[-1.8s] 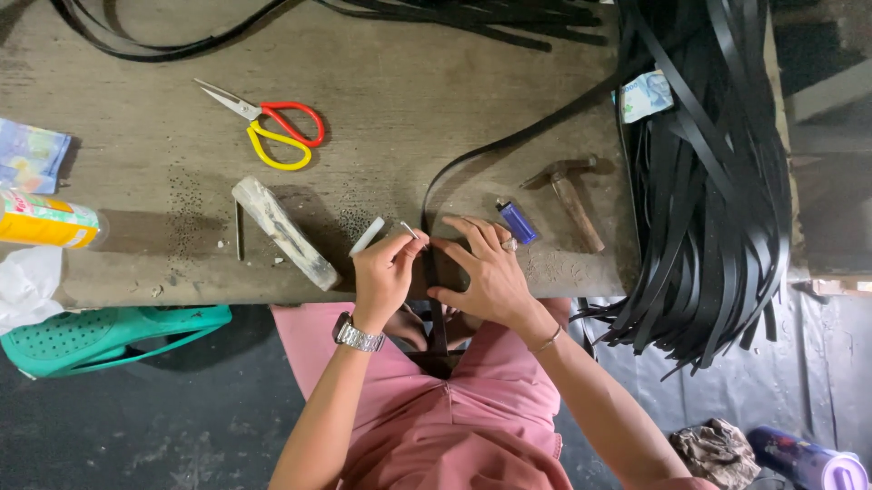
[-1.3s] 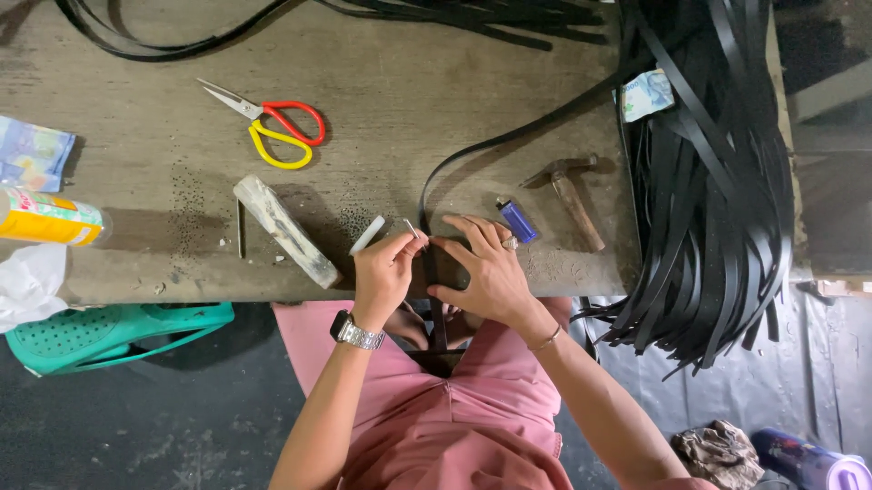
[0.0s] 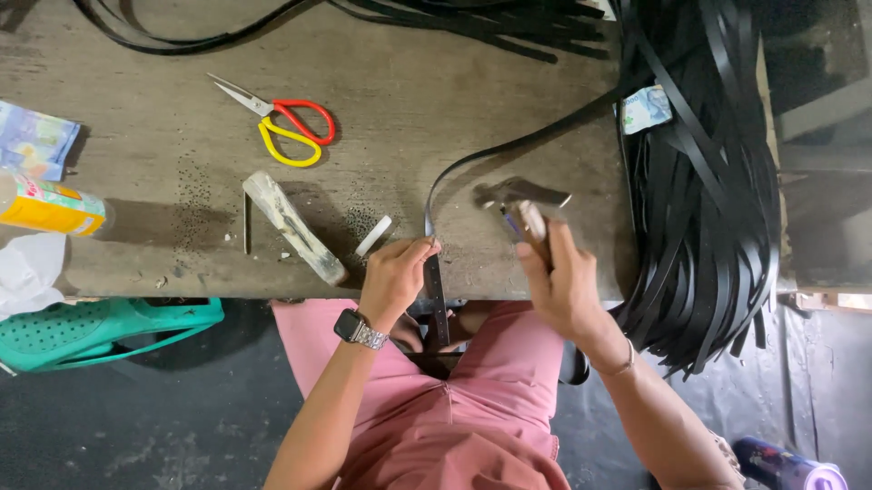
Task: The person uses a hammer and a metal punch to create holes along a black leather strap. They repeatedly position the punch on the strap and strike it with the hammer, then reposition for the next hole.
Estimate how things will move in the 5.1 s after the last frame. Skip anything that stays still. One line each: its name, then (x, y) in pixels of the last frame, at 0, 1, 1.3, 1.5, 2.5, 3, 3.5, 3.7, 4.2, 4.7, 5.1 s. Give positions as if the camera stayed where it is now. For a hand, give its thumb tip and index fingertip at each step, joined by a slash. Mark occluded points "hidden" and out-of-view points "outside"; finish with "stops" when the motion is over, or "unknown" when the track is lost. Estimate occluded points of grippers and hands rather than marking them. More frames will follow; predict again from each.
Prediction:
wooden-handled claw hammer: (531, 222) (575, 189) (577, 202) (577, 202) (577, 202) (577, 202) (577, 202) (577, 202) (579, 192) (468, 234) (466, 233)
thin silver metal punch: (433, 241) (434, 243) (435, 240) (432, 236) (422, 224) (424, 224) (425, 227) (435, 235) stops
left hand: (438, 246)/(437, 247) (437, 247)/(440, 247) (436, 245)/(439, 249) (434, 241)/(435, 253) (424, 233)/(432, 237) (427, 234)/(432, 237) (429, 235)/(435, 237) (431, 239)/(441, 240) stops
right hand: (522, 248)/(534, 249) (570, 221)/(589, 193) (488, 244)/(492, 218) (428, 272)/(439, 240) (433, 279)/(446, 256) (433, 279)/(444, 257) (434, 279)/(445, 257) (435, 279)/(446, 258) (577, 216)/(595, 197) (472, 266)/(482, 238) (477, 266)/(485, 238)

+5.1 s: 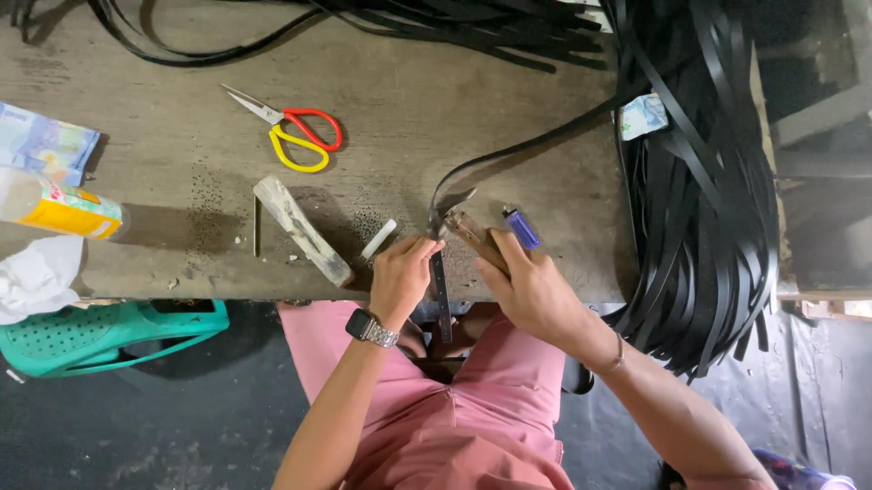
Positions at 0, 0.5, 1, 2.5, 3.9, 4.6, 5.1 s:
wooden-handled claw hammer: (469, 231) (567, 202) (568, 208) (566, 205) (562, 204) (573, 212) (573, 212)
thin silver metal punch: (440, 242) (439, 236) (413, 224) (435, 236) (438, 238) (412, 222) (416, 223)
left hand: (440, 243)/(442, 245) (435, 240)/(443, 245) (420, 232)/(431, 240) (433, 242)/(442, 245) (435, 243)/(443, 245) (418, 225)/(426, 237) (422, 228)/(430, 238)
right hand: (480, 265)/(486, 238) (567, 225)/(581, 203) (431, 265)/(435, 231) (552, 236)/(579, 212) (560, 234)/(578, 213) (436, 271)/(440, 239) (434, 279)/(453, 245)

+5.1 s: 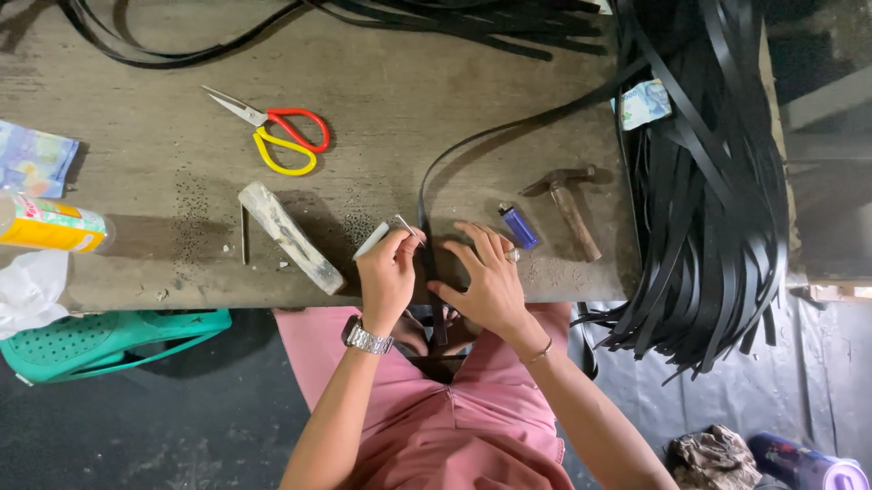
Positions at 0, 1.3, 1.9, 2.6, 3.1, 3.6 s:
thin silver metal punch: (407, 227) (388, 328) (444, 334) (448, 337) (445, 331) (460, 311)
black leather strap: (444, 155) (428, 181) (470, 164) (458, 163) (478, 168) (513, 169)
left hand: (414, 232)/(423, 242) (392, 333)/(409, 331) (450, 341)/(460, 345) (454, 343)/(463, 348) (451, 337)/(462, 341) (463, 315)/(474, 319)
right hand: (429, 283)/(447, 248) (418, 403)/(415, 393) (472, 279)/(445, 255) (460, 308)/(445, 264) (488, 286)/(466, 271) (553, 243)/(525, 201)

